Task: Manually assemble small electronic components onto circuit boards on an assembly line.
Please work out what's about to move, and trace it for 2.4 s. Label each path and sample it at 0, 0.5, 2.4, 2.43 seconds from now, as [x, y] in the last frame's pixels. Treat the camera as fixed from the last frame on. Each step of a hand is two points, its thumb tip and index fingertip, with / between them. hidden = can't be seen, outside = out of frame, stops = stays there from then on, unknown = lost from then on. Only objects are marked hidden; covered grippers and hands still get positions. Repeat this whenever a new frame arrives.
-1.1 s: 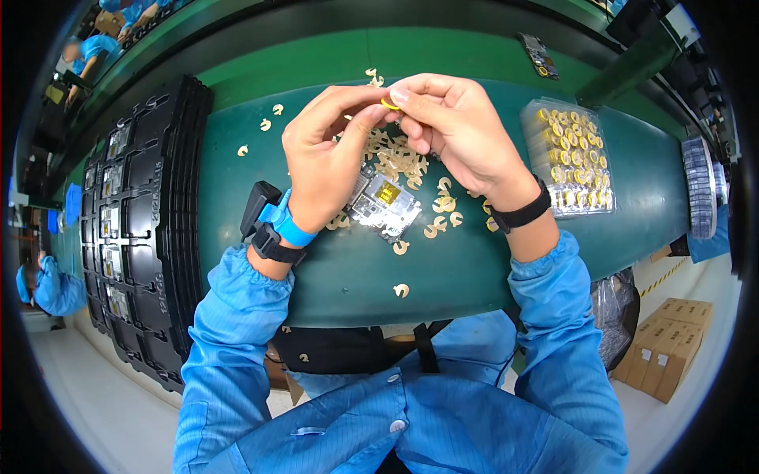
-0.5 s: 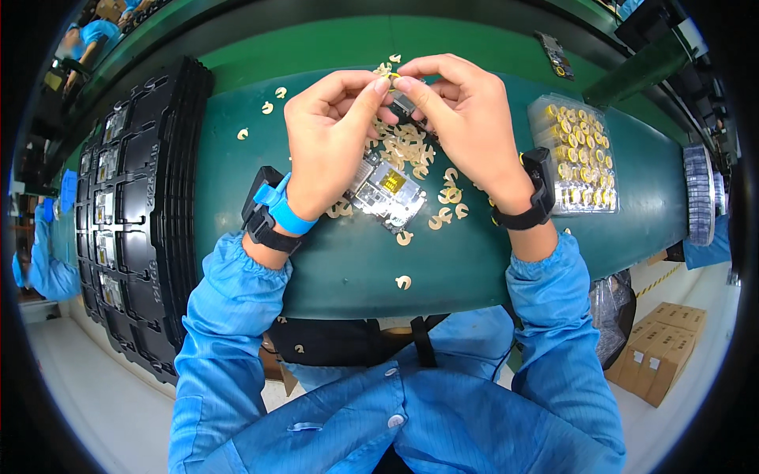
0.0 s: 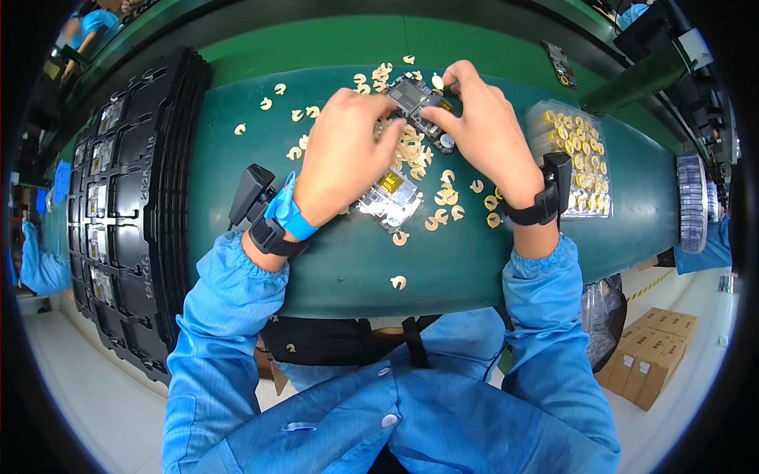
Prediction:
yellow-rimmed round component: [438, 82] [479, 37] [399, 89] [399, 89]
dark circuit board with metal shields: [423, 110] [429, 69] [426, 59] [426, 59]
left hand: [397, 124]/[392, 109] [404, 109]/[394, 100] [393, 88]/[399, 56] [393, 87]/[397, 55]
right hand: [434, 108]/[454, 82] [447, 78]/[475, 47] [408, 93]/[413, 97] [408, 93]/[414, 97]

